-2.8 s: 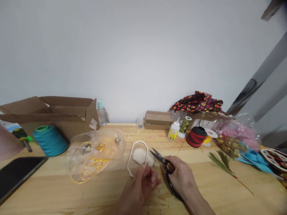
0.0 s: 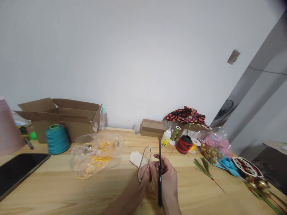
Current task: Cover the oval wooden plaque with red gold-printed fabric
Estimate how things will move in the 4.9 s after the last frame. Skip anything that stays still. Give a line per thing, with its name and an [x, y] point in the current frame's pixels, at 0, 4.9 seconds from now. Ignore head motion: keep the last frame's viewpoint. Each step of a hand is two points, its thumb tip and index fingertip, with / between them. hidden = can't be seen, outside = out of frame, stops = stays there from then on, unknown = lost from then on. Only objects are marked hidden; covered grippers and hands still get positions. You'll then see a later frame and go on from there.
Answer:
black-handled scissors: [160, 168] [201, 178]
hollow oval wooden frame: [144, 164] [123, 173]
solid oval wooden plaque: [138, 159] [158, 167]
left hand: [154, 167]/[160, 168] [165, 155]/[164, 152]
right hand: [149, 162]/[154, 157] [188, 180]/[185, 172]

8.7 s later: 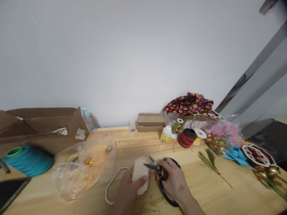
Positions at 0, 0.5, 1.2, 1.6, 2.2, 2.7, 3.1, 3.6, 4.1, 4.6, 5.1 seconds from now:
black-handled scissors: [159, 169] [159, 172] [160, 167] [161, 185] [167, 186] [169, 176] [167, 190] [167, 178] [161, 183] [171, 170] [164, 177]
solid oval wooden plaque: [140, 176] [133, 183] [136, 184] [135, 175] [141, 186] [142, 185] [141, 184] [140, 186] [137, 177] [128, 194] [138, 173]
left hand: [149, 174]/[147, 169] [142, 181]/[139, 173] [135, 171]/[138, 168] [137, 169]/[137, 162] [143, 181]/[141, 176] [144, 181]/[144, 176] [141, 175]/[143, 176] [141, 179]/[142, 181] [140, 171]/[140, 173] [133, 185]/[132, 184] [147, 176]/[140, 167]
right hand: [160, 173]/[157, 167] [161, 175]/[157, 169] [161, 170]/[158, 162] [164, 192]/[159, 183] [171, 189]/[166, 180] [178, 180]/[171, 171] [173, 195]/[164, 188] [171, 185]/[164, 176] [168, 189]/[159, 181] [173, 171]/[169, 164] [164, 179]/[161, 176]

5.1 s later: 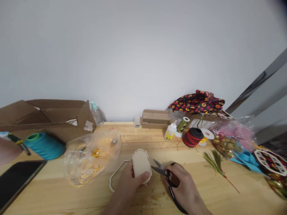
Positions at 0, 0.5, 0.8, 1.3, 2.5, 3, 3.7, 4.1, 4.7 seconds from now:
black-handled scissors: [166, 173] [163, 171] [162, 170] [165, 160] [158, 171] [159, 171] [158, 170] [159, 169] [159, 164]
solid oval wooden plaque: [141, 167] [141, 164] [139, 163] [146, 183] [136, 167] [137, 165] [136, 164] [136, 165] [141, 179]
left hand: [149, 170]/[143, 162] [148, 169]/[145, 168] [148, 168]/[144, 170] [148, 187]/[146, 184] [145, 171]/[141, 174] [144, 170]/[141, 170] [144, 170]/[142, 171] [143, 171]/[141, 173] [146, 185]/[143, 184]
right hand: [166, 176]/[163, 172] [161, 175]/[162, 170] [160, 172]/[161, 168] [161, 165]/[162, 162] [157, 172]/[158, 170] [157, 175]/[157, 170] [156, 173]/[157, 169] [157, 173]/[157, 168] [158, 167]/[158, 164]

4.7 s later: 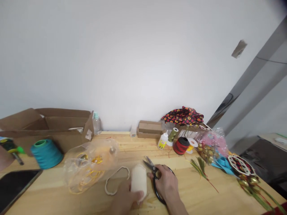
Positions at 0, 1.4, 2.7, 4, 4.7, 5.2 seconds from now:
black-handled scissors: [154, 170] [160, 173] [156, 175] [168, 165] [160, 174] [159, 173]
solid oval wooden plaque: [139, 183] [139, 179] [140, 186] [147, 174] [135, 168] [135, 173]
left hand: [143, 188]/[141, 188] [150, 173]/[145, 174] [149, 181]/[146, 182] [152, 177]/[147, 169] [143, 168]/[137, 157] [143, 169]/[135, 160]
right hand: [153, 173]/[154, 170] [162, 177]/[158, 171] [160, 178]/[154, 171] [160, 169]/[160, 162] [160, 182]/[157, 173] [158, 176]/[157, 172]

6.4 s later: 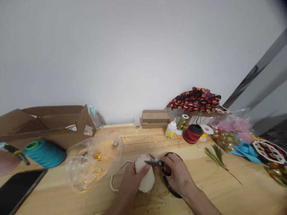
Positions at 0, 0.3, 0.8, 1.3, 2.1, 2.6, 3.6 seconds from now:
black-handled scissors: [161, 164] [159, 163] [160, 171] [162, 160] [164, 173] [164, 173] [169, 170]
solid oval wooden plaque: [145, 173] [143, 175] [141, 182] [142, 190] [144, 188] [144, 189] [147, 184]
left hand: [152, 165]/[150, 167] [149, 165]/[150, 168] [146, 170]/[144, 171] [150, 179]/[148, 178] [152, 173]/[150, 181] [156, 177]/[154, 187] [157, 177]/[153, 172]
right hand: [167, 170]/[160, 163] [163, 168]/[157, 162] [165, 173]/[157, 167] [165, 165]/[160, 159] [167, 177]/[160, 170] [169, 173]/[162, 167] [171, 173]/[166, 167]

